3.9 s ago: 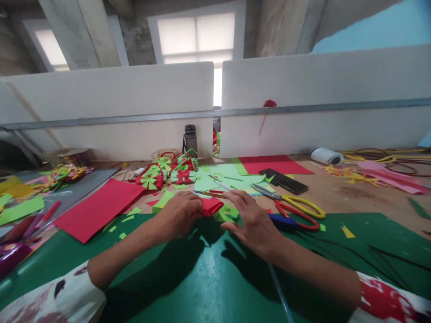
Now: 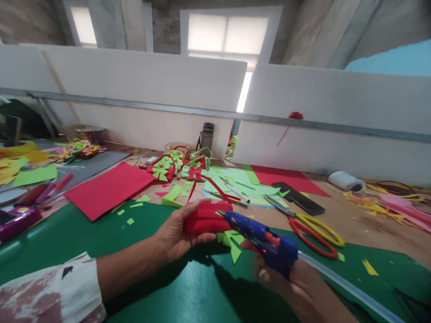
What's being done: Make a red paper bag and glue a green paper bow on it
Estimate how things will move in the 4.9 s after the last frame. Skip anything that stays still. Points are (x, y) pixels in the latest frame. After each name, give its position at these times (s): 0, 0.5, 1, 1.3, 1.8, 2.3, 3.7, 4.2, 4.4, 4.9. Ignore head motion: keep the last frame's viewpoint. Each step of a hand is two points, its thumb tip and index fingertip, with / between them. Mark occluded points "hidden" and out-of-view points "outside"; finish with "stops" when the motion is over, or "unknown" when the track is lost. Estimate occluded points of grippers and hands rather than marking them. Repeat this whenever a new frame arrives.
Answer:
blue glue gun: (263, 240) (255, 249) (256, 249) (258, 251) (257, 249) (256, 254) (284, 222) (257, 245) (257, 240) (256, 247)
left hand: (201, 203)/(211, 199) (201, 206)/(208, 200) (203, 208)/(210, 201) (203, 207)/(210, 201) (204, 209)/(212, 203) (205, 210)/(211, 203) (205, 207)/(207, 197) (208, 209)/(213, 202) (208, 210)/(213, 201) (210, 214)/(214, 207)
right hand: (256, 265)/(248, 261) (249, 274)/(238, 250) (252, 274)/(240, 250) (251, 273)/(240, 250) (251, 276)/(241, 239) (249, 275)/(239, 239) (274, 236)/(267, 220) (253, 266)/(242, 234) (253, 263)/(241, 236) (255, 276)/(243, 238)

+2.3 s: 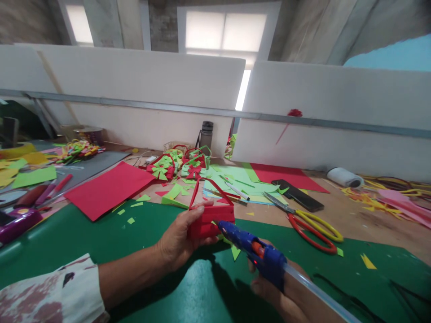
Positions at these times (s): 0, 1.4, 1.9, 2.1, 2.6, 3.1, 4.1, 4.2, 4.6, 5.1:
red paper bag: (211, 221) (213, 216) (211, 218) (210, 217) (214, 220) (212, 221) (214, 221) (216, 223) (208, 209) (204, 209)
blue glue gun: (256, 250) (286, 219) (258, 241) (257, 236) (257, 241) (260, 243) (254, 238) (259, 236) (277, 214) (271, 214)
left hand: (205, 208)/(211, 201) (204, 206)/(207, 195) (208, 207)/(212, 200) (208, 208)/(213, 200) (210, 212)/(214, 205) (208, 211)/(213, 202) (210, 212)/(214, 203) (211, 213)/(215, 205) (203, 202)/(204, 191) (199, 203)/(201, 193)
right hand: (249, 271)/(239, 236) (274, 232)/(267, 217) (253, 262)/(242, 231) (253, 259)/(241, 233) (256, 271)/(243, 235) (253, 263)/(242, 236) (254, 266)/(242, 234) (254, 263)/(242, 233) (276, 228)/(269, 205) (289, 219)/(270, 205)

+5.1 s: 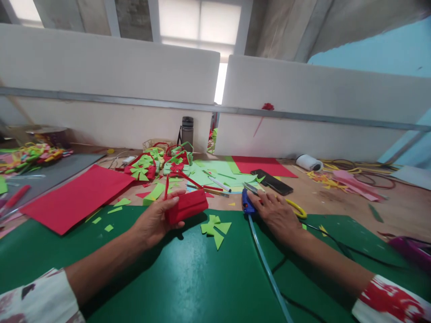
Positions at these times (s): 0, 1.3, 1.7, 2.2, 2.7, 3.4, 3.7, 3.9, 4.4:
red paper bag: (187, 205) (185, 204) (186, 205) (190, 208) (192, 217) (193, 221) stops
green paper bow: (215, 229) (219, 240) (221, 242) (202, 218) (195, 224) stops
blue glue gun: (248, 203) (259, 209) stops
left hand: (181, 200)/(183, 190) (178, 199)/(182, 189) (179, 200)/(182, 190) (184, 203)/(189, 193) (190, 208)/(198, 200) (193, 214)/(199, 203) (194, 216)/(202, 203) stops
right hand: (264, 205)/(249, 194) (226, 238)/(215, 232) (228, 242)/(216, 235) (215, 219)/(218, 221) (208, 215)/(211, 225) (208, 217)/(213, 225) (208, 216)/(214, 224) (209, 215)/(214, 223) (210, 215)/(211, 214)

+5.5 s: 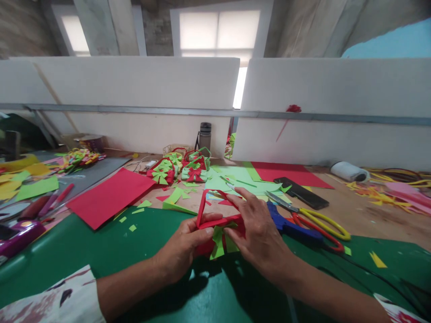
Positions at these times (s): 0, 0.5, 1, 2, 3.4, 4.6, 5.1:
red paper bag: (214, 234) (216, 235) (216, 236) (213, 225) hidden (193, 179) (193, 179)
green paper bow: (220, 240) (220, 239) (220, 240) (213, 226) hidden (192, 180) (192, 180)
left hand: (215, 231)/(221, 216) (216, 229)/(222, 216) (219, 235)/(222, 216) (203, 209)/(210, 208) unknown
right hand: (231, 222)/(226, 196) (232, 223)/(224, 198) (233, 224)/(224, 199) (225, 216)/(227, 203) (236, 226)/(232, 208) (235, 252)/(243, 263) (255, 256)/(259, 259)

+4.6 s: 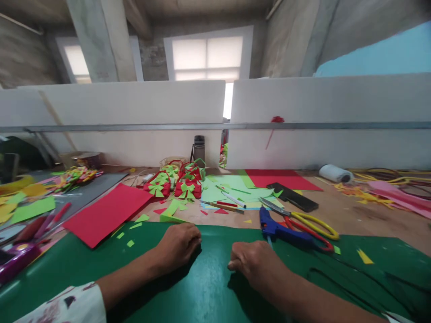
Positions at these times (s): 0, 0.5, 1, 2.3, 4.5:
green paper sheet: (245, 179) (245, 179) (245, 179) (250, 186) (241, 181)
red paper sheet: (281, 179) (281, 179) (281, 179) (275, 178) (269, 177)
left hand: (198, 239)/(197, 244) (247, 237)/(248, 237) (248, 223)/(249, 222) (245, 205)/(246, 211) unknown
right hand: (231, 260)/(239, 269) (249, 261)/(254, 265) (258, 199)/(257, 194) (251, 185)/(252, 181) (244, 188)/(245, 183)

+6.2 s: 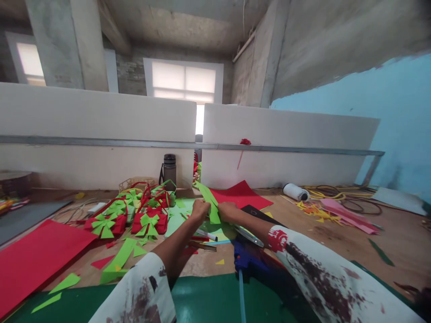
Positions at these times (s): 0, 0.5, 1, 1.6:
blue glue gun: (244, 258) (244, 258) (242, 257) (243, 250)
green paper sheet: (211, 204) (188, 192) (184, 216) (174, 292)

